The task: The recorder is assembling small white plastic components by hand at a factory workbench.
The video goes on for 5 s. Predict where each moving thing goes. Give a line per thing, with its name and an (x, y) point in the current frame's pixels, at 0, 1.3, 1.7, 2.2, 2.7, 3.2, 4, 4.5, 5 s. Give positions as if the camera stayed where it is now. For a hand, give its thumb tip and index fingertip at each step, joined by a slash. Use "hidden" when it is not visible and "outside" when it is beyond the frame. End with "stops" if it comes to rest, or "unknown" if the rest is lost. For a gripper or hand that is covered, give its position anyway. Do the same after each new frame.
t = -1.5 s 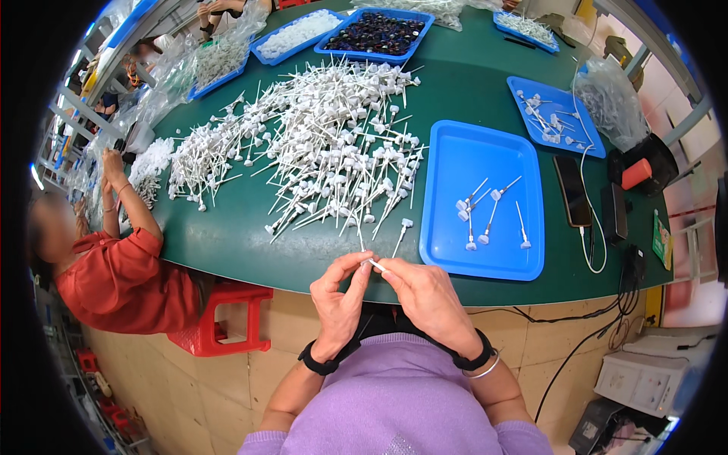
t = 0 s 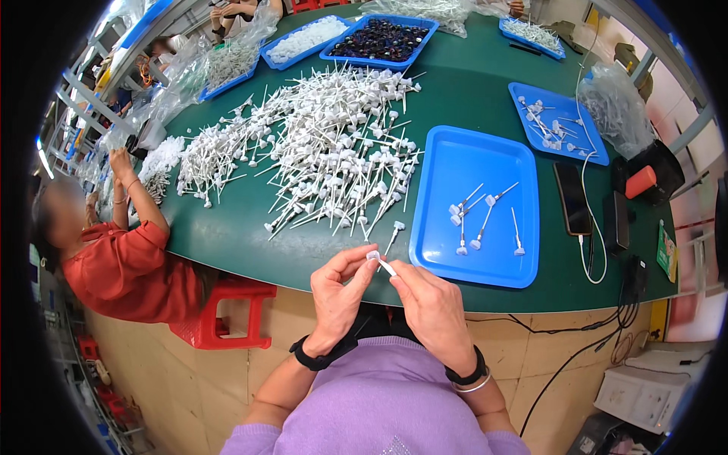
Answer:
small white stick tool: (387, 267) (375, 262) stops
left hand: (373, 263)/(373, 245) (365, 265)/(362, 248) stops
right hand: (393, 280)/(393, 265) (383, 273)/(379, 258) (383, 273)/(379, 260) (379, 278)/(382, 274) (382, 277)/(383, 267) (381, 276)/(381, 265) (385, 281)/(386, 273) (385, 279)/(387, 270) (387, 285)/(384, 267)

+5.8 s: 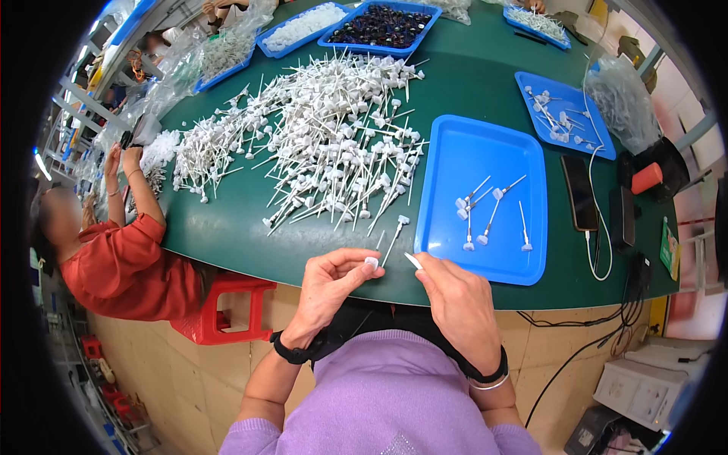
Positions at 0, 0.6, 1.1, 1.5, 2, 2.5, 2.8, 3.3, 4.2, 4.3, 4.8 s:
small white stick tool: (414, 262) (445, 260) (429, 257) (427, 247) (425, 248) (428, 249) (421, 253) (418, 255) (428, 252) (431, 250) (452, 264)
white pump with tube: (373, 260) (397, 248) (409, 239) (412, 239) (409, 241) (405, 243) (402, 246) (400, 250) (399, 247) (400, 246) (463, 149)
left hand: (369, 265)/(376, 254) (397, 253)/(404, 245) (405, 242)/(416, 231) (410, 249)/(413, 228) (408, 253)/(409, 233) (406, 250)/(407, 232) (405, 249)/(406, 237) (404, 254)/(403, 240) (399, 251)/(404, 236) (399, 250)/(404, 235) (396, 228)/(389, 225)
right hand: (419, 275)/(420, 258) (448, 273)/(449, 255) (434, 272)/(437, 252) (432, 263)/(436, 242) (432, 265)/(433, 245) (434, 263)/(438, 245) (429, 266)/(431, 252) (430, 271)/(429, 254) (440, 269)/(437, 251) (442, 266)/(438, 249) (458, 277)/(460, 258)

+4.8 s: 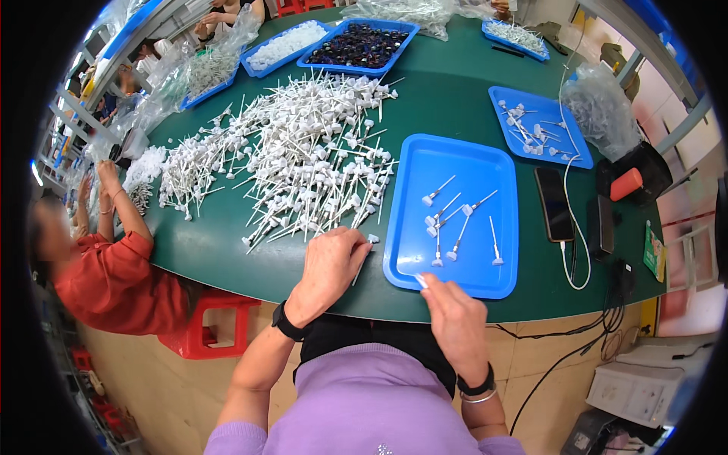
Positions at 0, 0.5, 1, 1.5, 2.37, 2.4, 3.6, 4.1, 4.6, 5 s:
small white stick tool: (421, 280) (414, 264) (366, 281) (357, 281) (353, 281) (353, 281) (354, 283) (352, 280) (353, 275) (352, 272)
white pump with tube: (369, 249) (364, 265) (359, 280) (355, 280) (352, 279) (352, 279) (350, 276) (349, 273) (347, 267) (347, 265)
left hand: (367, 246)/(360, 244) (361, 275)/(349, 270) (355, 292)/(355, 274) (351, 289)/(351, 273) (347, 290)/(348, 272) (347, 290)/(348, 272) (343, 284)/(346, 268) (341, 280)/(343, 265) (343, 273)/(342, 260) (343, 274)/(340, 260)
right hand: (426, 292)/(428, 274) (416, 278)/(416, 256) (374, 293)/(368, 272) (375, 299)/(361, 276) (364, 296)/(356, 275) (363, 296)/(356, 275) (360, 288)/(358, 282) (358, 291)/(355, 277) (357, 287)/(355, 269) (359, 286)/(358, 269)

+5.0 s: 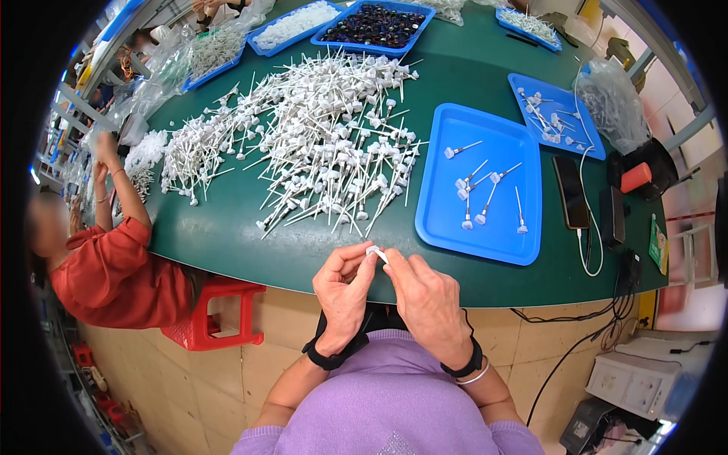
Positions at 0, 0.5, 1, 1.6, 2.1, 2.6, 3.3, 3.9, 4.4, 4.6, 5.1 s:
small white stick tool: (382, 256) (385, 259) (389, 259) (443, 237) (453, 241) (441, 288) (437, 288) (416, 291) (387, 301) (392, 295) (391, 286)
white pump with tube: (371, 249) (372, 251) (366, 250) (376, 248) (388, 252) (490, 237) stops
white pump with tube: hidden hidden hidden hidden hidden hidden (391, 177) (378, 285) (381, 295) (386, 289) (383, 282)
left hand: (370, 258)/(367, 243) (372, 258)/(374, 243) (365, 254)/(368, 241) (374, 254)/(378, 238) (388, 257)/(394, 248) (387, 161)/(387, 156) (396, 179)/(389, 179) (375, 292)/(376, 279) (381, 303)/(382, 284) (384, 299)/(385, 281) (382, 292)/(383, 273)
right hand: (389, 271)/(389, 253) (393, 266)/(385, 257) (396, 264)/(387, 262) (449, 246)/(447, 235) (458, 252)/(458, 241) (446, 298)/(447, 285) (444, 299)/(442, 285) (420, 303)/(421, 287) (400, 312)/(398, 298) (409, 310)/(402, 293) (401, 300)/(398, 284)

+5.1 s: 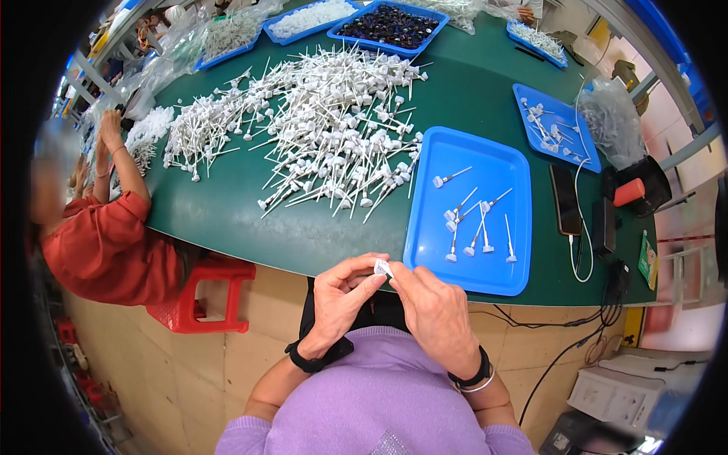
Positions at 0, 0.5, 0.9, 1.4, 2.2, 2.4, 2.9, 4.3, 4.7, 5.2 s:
small white stick tool: (388, 271) (384, 265) (380, 263) (382, 259) (380, 254) (380, 254) (381, 257) (415, 255) (462, 258) (437, 259)
white pump with tube: (380, 267) (376, 262) (373, 256) (373, 251) (369, 249) (369, 248) (370, 247) (372, 246) (445, 234) (427, 231)
left hand: (378, 277)/(381, 259) (372, 273)/(375, 255) (370, 265)/(374, 248) (371, 260)/(373, 244) (368, 255)/(368, 241) (369, 257)/(368, 242) (367, 255)/(371, 242) (372, 246)/(375, 239) (439, 248)/(445, 232) (400, 176)/(399, 173)
right hand: (397, 286)/(395, 268) (392, 278)/(391, 266) (387, 273)/(384, 260) (386, 265)/(385, 268) (384, 267)/(386, 255) (384, 267)/(386, 254) (385, 262)/(382, 251) (420, 261)/(413, 255) (457, 267)/(453, 257) (440, 268)/(440, 255)

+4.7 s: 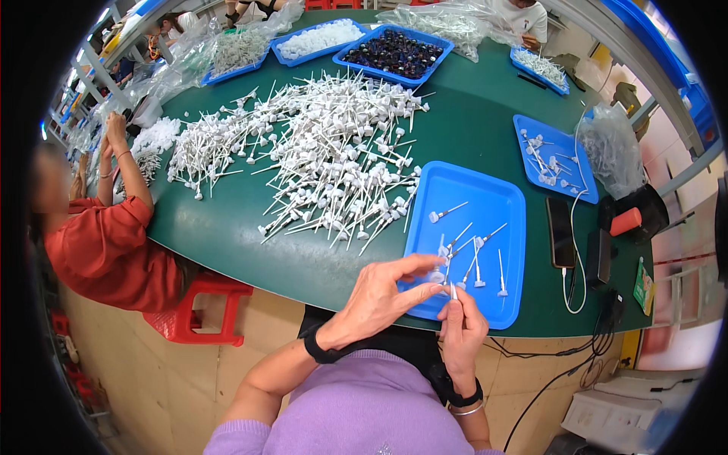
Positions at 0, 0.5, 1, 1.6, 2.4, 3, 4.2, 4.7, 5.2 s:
small white stick tool: (454, 292) (428, 293) (429, 293) (369, 294) (368, 297) (370, 293) stops
white pump with tube: (437, 271) (420, 267) stops
white pump with tube: hidden hidden (385, 211) (362, 290) stops
left hand: (431, 284)/(437, 269) (398, 209)/(396, 207) (380, 206)/(381, 203) (353, 296)/(359, 277) (357, 296)/(361, 280) (359, 294)/(361, 280) (361, 299)/(363, 281) (360, 300)/(363, 282) (356, 292)/(361, 278)
right hand: (448, 302)/(445, 291) (431, 302)/(432, 289) (431, 300)/(434, 290) (370, 301)/(368, 287) (377, 310)/(373, 290) (380, 307)/(373, 284) (377, 304)/(376, 295) (379, 302)/(376, 298) (380, 302)/(377, 292)

